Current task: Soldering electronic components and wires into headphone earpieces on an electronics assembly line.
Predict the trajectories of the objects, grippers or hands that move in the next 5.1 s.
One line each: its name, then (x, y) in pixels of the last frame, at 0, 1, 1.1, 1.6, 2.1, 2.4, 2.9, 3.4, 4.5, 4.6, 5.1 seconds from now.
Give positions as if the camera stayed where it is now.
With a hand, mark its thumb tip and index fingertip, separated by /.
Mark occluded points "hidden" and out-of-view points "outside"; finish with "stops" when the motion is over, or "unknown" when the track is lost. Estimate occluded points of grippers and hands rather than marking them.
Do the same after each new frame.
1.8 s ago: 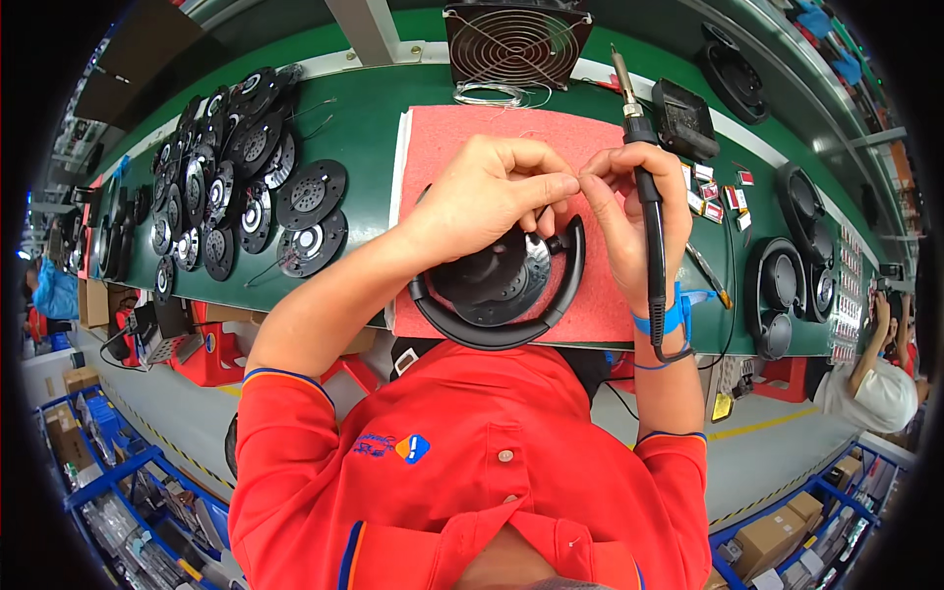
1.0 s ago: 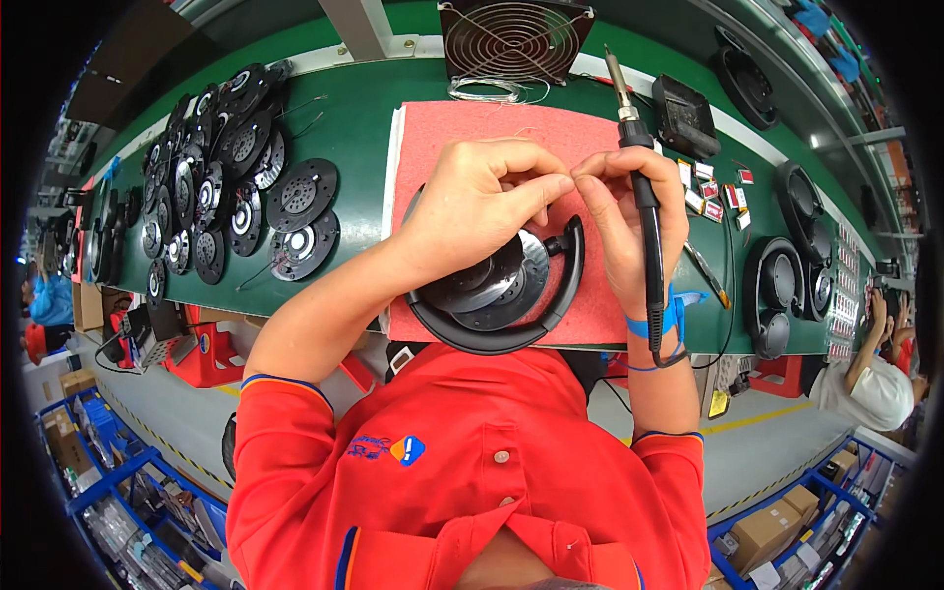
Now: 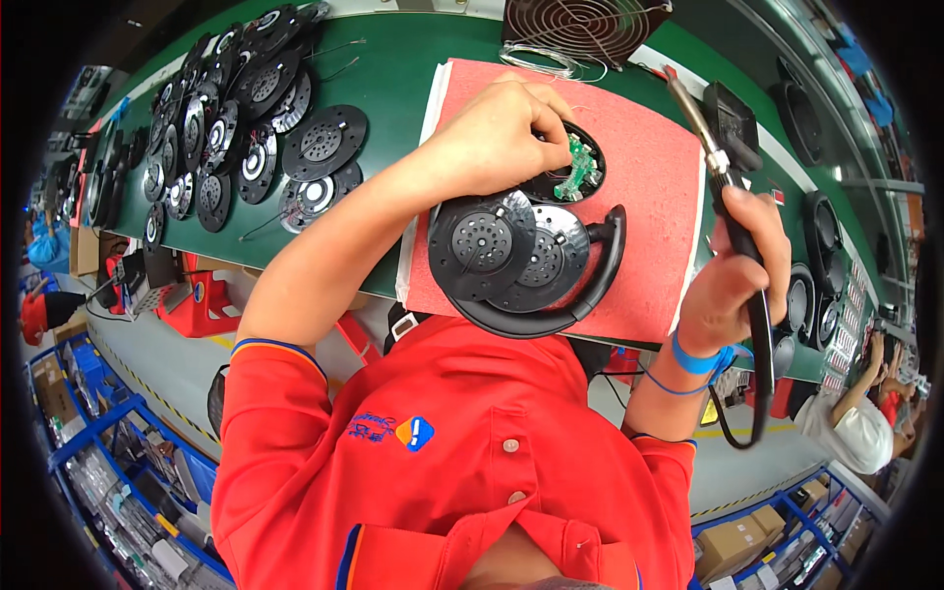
black-handled soldering iron: (733, 215) (675, 252) (673, 251) (665, 247) (663, 249) (670, 253) (672, 257) (665, 254) (670, 258) (668, 258) (660, 255)
right hand: (744, 263)/(728, 188) (678, 223)/(650, 229) (673, 220)/(648, 228) (662, 218)/(640, 224) (660, 217)/(638, 225) (668, 220)/(644, 229) (669, 222)/(646, 230) (660, 220)/(639, 226) (662, 225)/(641, 231) (661, 225)/(640, 231) (654, 221)/(635, 230)

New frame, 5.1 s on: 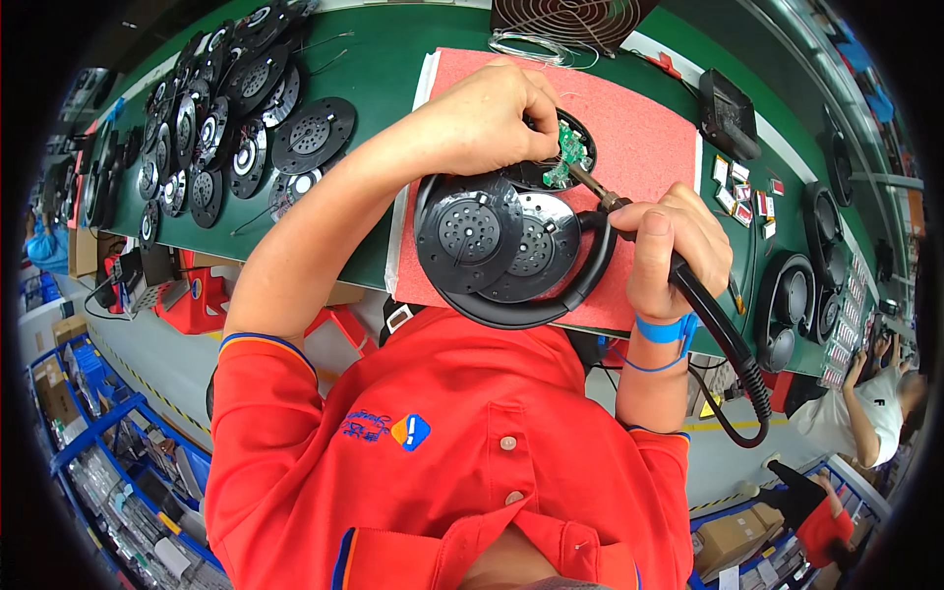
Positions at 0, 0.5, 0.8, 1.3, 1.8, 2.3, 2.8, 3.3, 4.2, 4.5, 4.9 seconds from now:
black-handled soldering iron: (655, 243) (652, 246) (672, 249) (685, 248) (659, 243) (655, 246) (778, 280) (766, 318) (660, 133) (723, 173) (711, 292)
black folded headphones: (521, 233) (521, 233) (521, 233) (521, 233) (521, 233) (521, 233) (527, 226) (534, 225) (208, 30) hidden hidden
black folded headphones: (786, 301) (786, 301) (786, 301) (786, 301) (786, 301) (786, 301) (786, 301) (796, 305) (606, 226) (582, 200) (564, 176)
black oval speaker plate with wires: (468, 233) (468, 233) (467, 234) (465, 232) (462, 236) (456, 234) (463, 231) (507, 224) (244, 10) hidden hidden
left hand: (545, 148)/(542, 141) (548, 152)/(542, 147) (546, 150)/(541, 144) (551, 149)/(546, 143) (541, 144)/(536, 139) (538, 136)/(533, 131) (533, 131)/(526, 120) (449, 308)/(473, 288) (250, 66)/(246, 50) outside (391, 137)/(436, 98)
right hand: (648, 207)/(628, 218) (640, 205)/(627, 223) (674, 218)/(646, 221) (683, 215)/(653, 217) (651, 202)/(629, 209) (646, 203)/(626, 212) (769, 256)/(769, 233) (768, 306)/(778, 298) (645, 161)/(644, 153) (683, 193)/(688, 187) (679, 280)/(696, 279)

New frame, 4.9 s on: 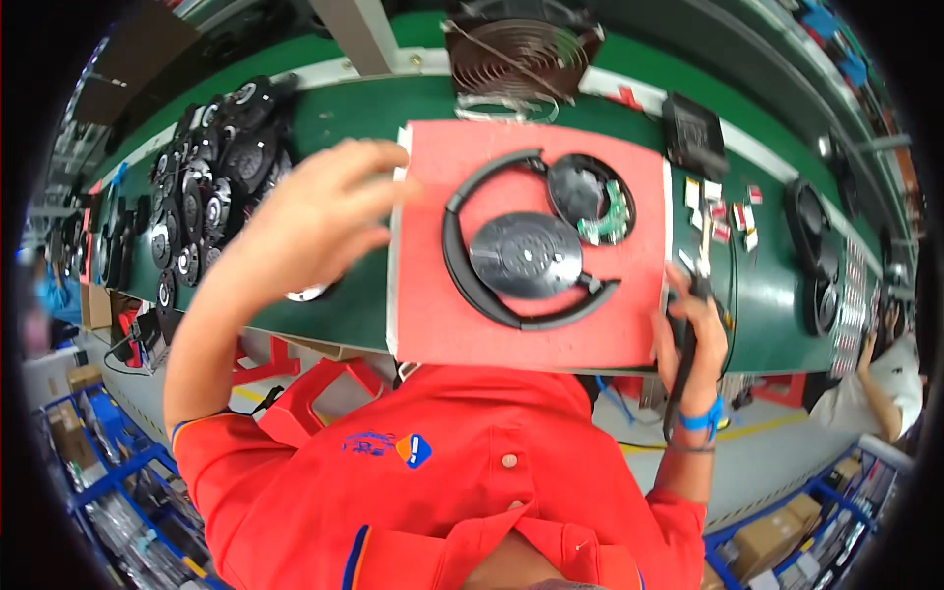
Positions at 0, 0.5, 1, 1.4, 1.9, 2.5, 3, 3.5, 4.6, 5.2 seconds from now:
black-handled soldering iron: (695, 317) (646, 266) (649, 335) (641, 306) (619, 294) (662, 236) (647, 200) (654, 221) (626, 278) (623, 276)
black folded headphones: (534, 239) (538, 290) (550, 292) (532, 271) (518, 270) (512, 284) stops
black oval speaker plate with wires: (307, 286) (307, 286) (307, 286) (309, 274) (427, 335) (490, 303) (488, 290) (492, 294) stops
left hand: (373, 223)/(406, 185) (493, 362)/(493, 346) (494, 272)/(509, 248) (286, 308)/(286, 280) (434, 318)/(454, 313) (553, 239)/(552, 230) (559, 196)/(562, 196) (512, 197)/(517, 190) (514, 194)/(512, 188) (511, 189)/(514, 182)
right hand: (662, 311)/(678, 309) (609, 269)/(621, 256) (595, 354)/(630, 329) (591, 325)/(616, 307) (575, 309)/(591, 292) (600, 228)/(624, 211) (582, 196)/(605, 180) (616, 213)/(622, 194) (611, 252)/(598, 256) (607, 247)/(596, 255)

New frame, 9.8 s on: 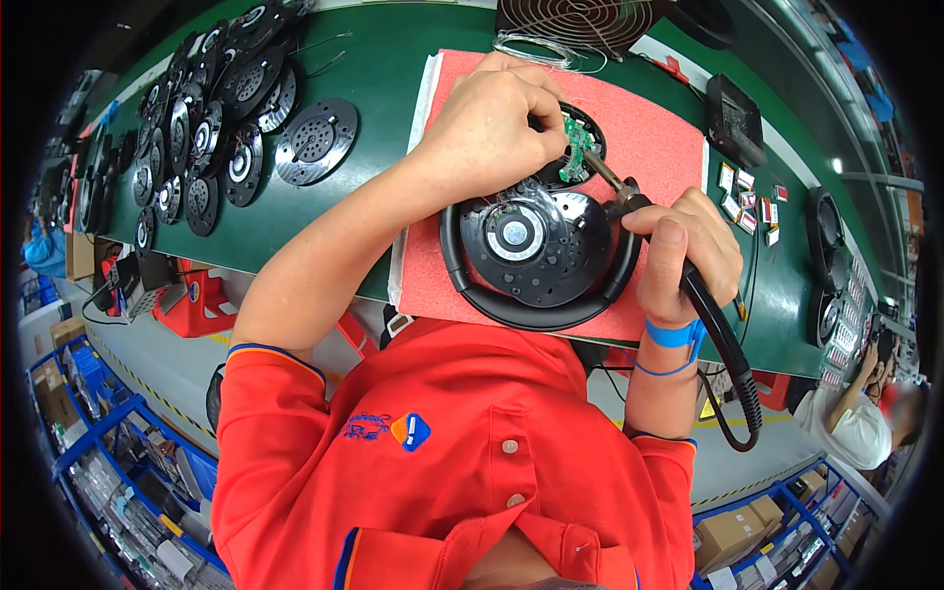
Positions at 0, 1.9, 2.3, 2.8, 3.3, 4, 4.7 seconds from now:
black-handled soldering iron: (670, 248) (670, 249) (677, 252) (695, 255) (716, 257) (751, 289) (700, 239)
metal tweezers with yellow end: (739, 301) (739, 301) (739, 301) hidden hidden hidden (674, 215)
right hand: (663, 212)/(641, 221) (666, 214)/(644, 226) (667, 212)/(648, 223) (697, 221)/(666, 225) (727, 250)/(697, 217) (734, 269)/(739, 260) (676, 224)/(683, 211)

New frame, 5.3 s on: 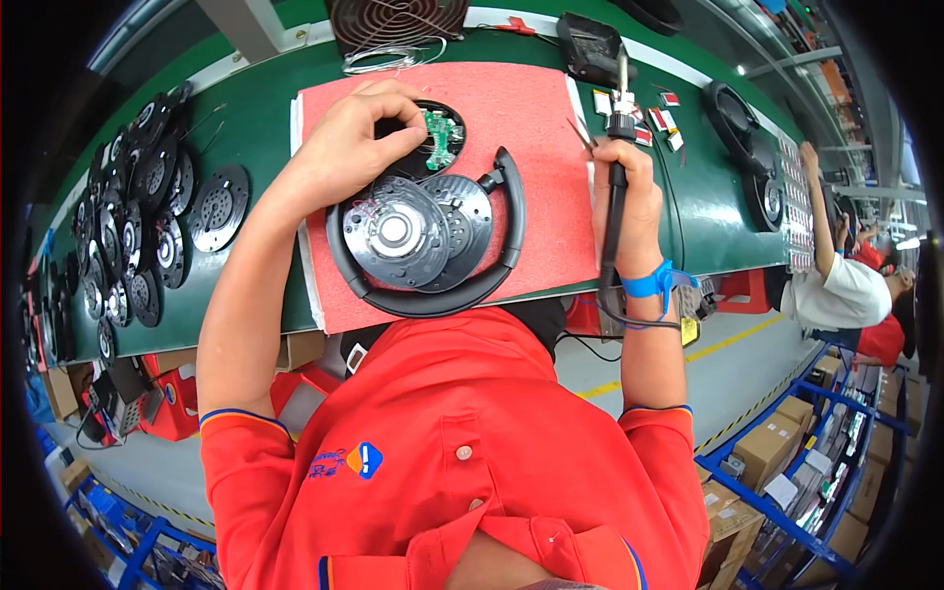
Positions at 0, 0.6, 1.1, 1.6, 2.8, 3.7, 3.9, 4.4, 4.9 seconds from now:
black-handled soldering iron: (618, 170) (532, 156) (516, 157) (515, 159) (590, 183) (555, 182) (555, 182) (571, 184) (554, 188)
black oval speaker plate with wires: (395, 233) (418, 228) (422, 228) (420, 228) (413, 237) stops
metal tweezers with yellow end: (593, 149) (494, 136) (476, 135) (477, 130) (550, 132) stops
left hand: (421, 133)/(413, 132) (430, 129)/(429, 121) (430, 132)/(429, 127) (433, 128)/(429, 122) (432, 130)/(429, 131) (436, 129)/(427, 127) (436, 132)/(427, 130) (438, 131)/(432, 125) (435, 135)/(421, 139)
right hand: (597, 157)/(604, 148) (535, 158)/(513, 142) (517, 153)/(490, 136) (516, 156)/(490, 137) (603, 165)/(559, 159) (529, 147)/(519, 164) (533, 147)/(522, 164) (560, 149)/(539, 164) (531, 157)/(522, 171)

